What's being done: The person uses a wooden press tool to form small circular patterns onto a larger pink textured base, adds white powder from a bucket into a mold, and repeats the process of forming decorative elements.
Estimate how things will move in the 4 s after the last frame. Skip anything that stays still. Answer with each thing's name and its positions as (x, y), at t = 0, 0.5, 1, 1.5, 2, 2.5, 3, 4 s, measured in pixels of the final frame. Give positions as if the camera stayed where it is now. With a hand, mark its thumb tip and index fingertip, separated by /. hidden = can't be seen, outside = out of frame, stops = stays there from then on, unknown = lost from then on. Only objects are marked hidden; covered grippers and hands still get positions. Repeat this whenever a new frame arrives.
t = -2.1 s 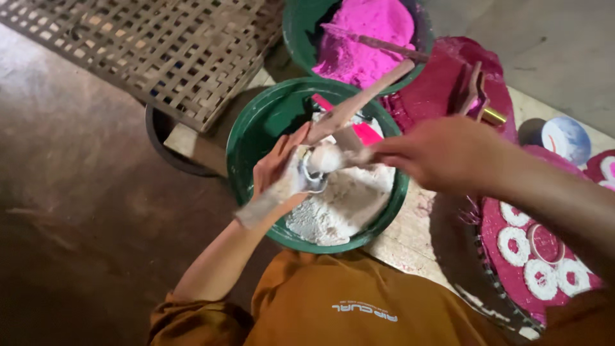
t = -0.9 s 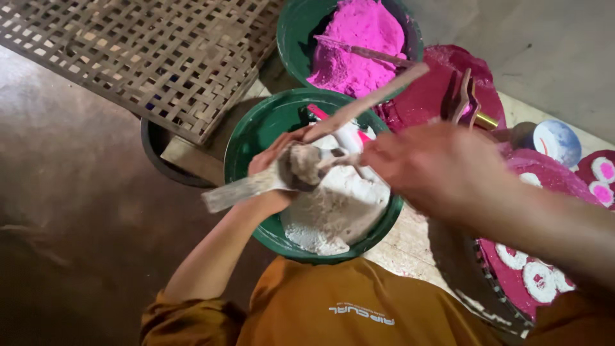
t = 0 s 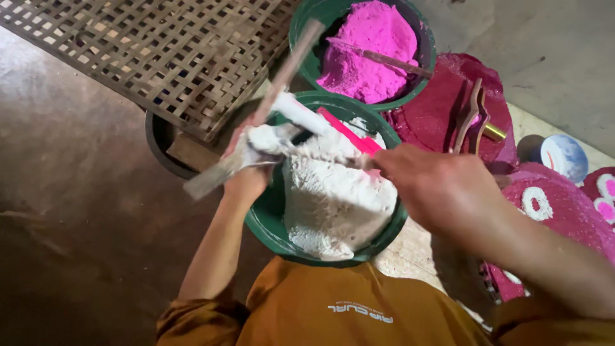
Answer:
wooden press with white dough: (264, 136) (283, 130) (254, 99) (549, 274) outside outside outside outside
flat wooden dough stick: (341, 160) (331, 136) (304, 209) (321, 237) (339, 265) stops
round tray with pink mesh mats: (550, 235) (550, 235) (550, 235) (550, 235) (550, 235) outside (594, 279) outside
left hand: (287, 145)/(274, 117) (296, 142)/(279, 109) (277, 129)/(272, 114) (489, 294)/(497, 271) outside (554, 298)/(538, 258) (526, 201)/(526, 185) (613, 181)/outside
right hand: (386, 182)/(371, 162) (357, 171)/(350, 162) (340, 227)/(325, 191) outside outside outside outside outside

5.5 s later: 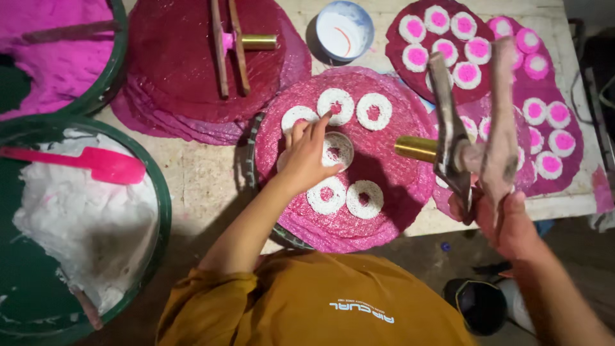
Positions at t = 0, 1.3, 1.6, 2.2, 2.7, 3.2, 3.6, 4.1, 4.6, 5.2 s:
wooden press with white dough: (471, 154) (407, 177) (388, 147) (377, 135) (431, 154) (529, 203) (562, 237) (553, 231) (499, 203) (501, 232)
thin ring mold: (334, 152) (370, 164) (370, 164) (370, 164) (370, 164) (381, 166) (424, 146) (418, 144) (418, 144) (372, 214)
left hand: (341, 170)/(326, 114) (341, 88)/(383, 88) (314, 79)/(332, 89) (312, 74)/(324, 83) (367, 110)/(381, 106) (380, 187)/(379, 134) (424, 166)/(428, 110) (280, 192)/(236, 166) (251, 153)/(256, 118) (357, 231)/(364, 219)
right hand: (524, 199)/(460, 173) (446, 187)/(423, 204) (419, 157)/(419, 194) (402, 149)/(402, 151) (471, 169)/(464, 199) (560, 250)/(495, 224) (587, 288)/(524, 246) (574, 276)/(516, 239) (522, 250)/(469, 221) (519, 276)/(465, 245)

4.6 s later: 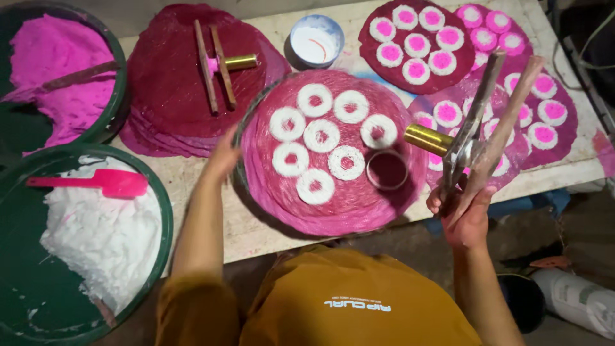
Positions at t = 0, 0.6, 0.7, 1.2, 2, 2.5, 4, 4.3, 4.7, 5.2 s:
wooden press with white dough: (471, 152) (479, 180) (482, 182) (475, 185) (432, 159) (421, 161) (292, 147) (307, 158) (358, 120) (333, 105)
thin ring mold: (386, 170) (357, 187) (358, 188) (356, 191) (356, 191) (297, 182) (288, 178) (288, 178) (288, 177) (215, 204)
round tray with pink mesh mats: (332, 152) (324, 145) (324, 145) (322, 148) (324, 136) stops
left hand: (241, 154)/(240, 123) (344, 204)/(348, 192) (349, 208)/(350, 201) (281, 196)/(241, 178) (281, 158)/(254, 128) (311, 204)/(281, 158) (185, 130)/(210, 138) (212, 140)/(231, 145) (305, 194)/(264, 159) (232, 215)/(175, 200)
right hand: (498, 191)/(448, 176) (502, 217)/(450, 201) (504, 218)/(449, 204) (496, 221)/(444, 205) (455, 196)/(414, 183) (442, 196)/(401, 186) (305, 144)/(323, 151) (325, 148)/(350, 167) (394, 138)/(394, 168) (352, 141)/(345, 152)

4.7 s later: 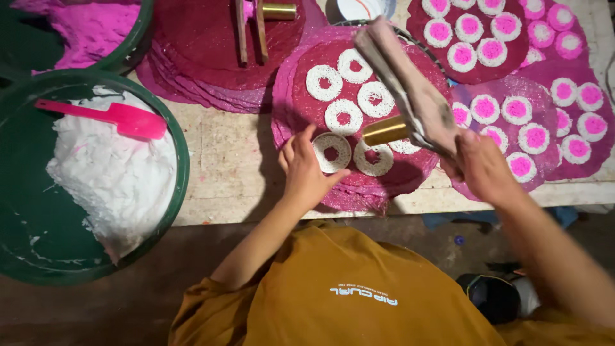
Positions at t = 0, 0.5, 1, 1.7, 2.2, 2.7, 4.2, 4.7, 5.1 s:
wooden press with white dough: (418, 106) (394, 84) (216, 61) (211, 72) stops
wooden press with pink dough: (252, 16) (252, 16) (252, 16) outside (291, 97) (340, 116) (348, 42) (338, 39) (384, 34)
thin ring mold: (330, 153) (246, 166) (214, 175) stops
left hand: (344, 174)/(310, 129) (265, 182)/(211, 155) (225, 201)/(203, 174) (206, 199)/(208, 181) (112, 43)/(193, 2) (240, 51)/(268, 67) outside outside outside
right hand: (468, 133)/(450, 165) (417, 128)/(401, 138) (205, 95)/(218, 77) outside (330, 118)/(325, 159) (367, 128)/(375, 153) (374, 43)/(377, 72) (361, 38)/(366, 63) (416, 33)/(417, 57)

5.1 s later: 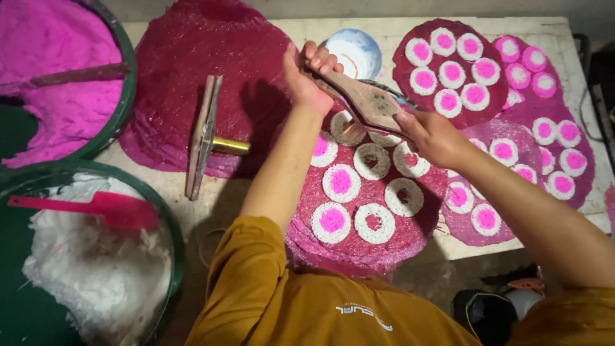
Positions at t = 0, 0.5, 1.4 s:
wooden press with pink dough: (370, 104) (369, 101) (501, 148)
left hand: (290, 42)/(308, 59) (292, 40)/(311, 58) (302, 99)/(304, 92)
right hand: (403, 114)/(403, 129) (392, 112)/(393, 117) (463, 184)/(483, 176)

